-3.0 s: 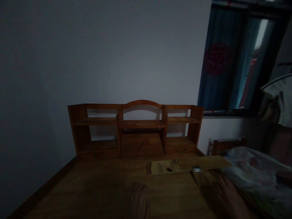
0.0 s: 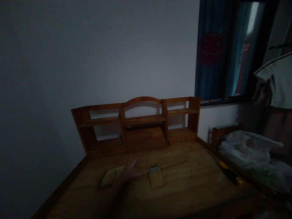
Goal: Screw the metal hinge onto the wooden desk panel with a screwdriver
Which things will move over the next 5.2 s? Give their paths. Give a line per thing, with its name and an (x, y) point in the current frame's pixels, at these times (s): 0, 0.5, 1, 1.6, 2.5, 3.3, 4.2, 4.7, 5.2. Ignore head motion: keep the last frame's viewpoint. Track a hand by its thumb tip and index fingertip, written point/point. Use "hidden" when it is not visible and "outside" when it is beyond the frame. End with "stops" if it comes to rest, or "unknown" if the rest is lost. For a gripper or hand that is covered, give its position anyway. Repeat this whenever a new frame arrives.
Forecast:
wooden panel with hinged block: (144, 168) (144, 168) (136, 170) (138, 168) stops
yellow and black screwdriver: (229, 173) (222, 165) (223, 166) (166, 132) (157, 142) (156, 143) stops
left hand: (144, 173)/(141, 158) (151, 161)/(150, 155) (151, 162)/(153, 162) (153, 162)/(154, 163) (155, 163)/(156, 165) stops

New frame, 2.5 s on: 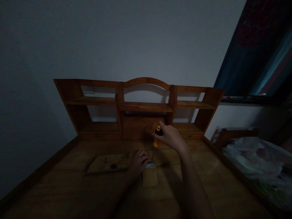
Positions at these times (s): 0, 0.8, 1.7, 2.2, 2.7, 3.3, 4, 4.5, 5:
yellow and black screwdriver: (157, 139) (156, 140) (156, 140) (155, 141) (154, 141) (153, 141) (154, 141) (154, 141) (154, 144)
right hand: (154, 134)/(159, 129) (153, 134)/(158, 129) (153, 134)/(158, 129) (152, 134)/(157, 129) (147, 135)/(156, 127) (147, 133)/(154, 129) (151, 131)/(157, 129) (149, 131)/(158, 132) (151, 136)/(154, 133)

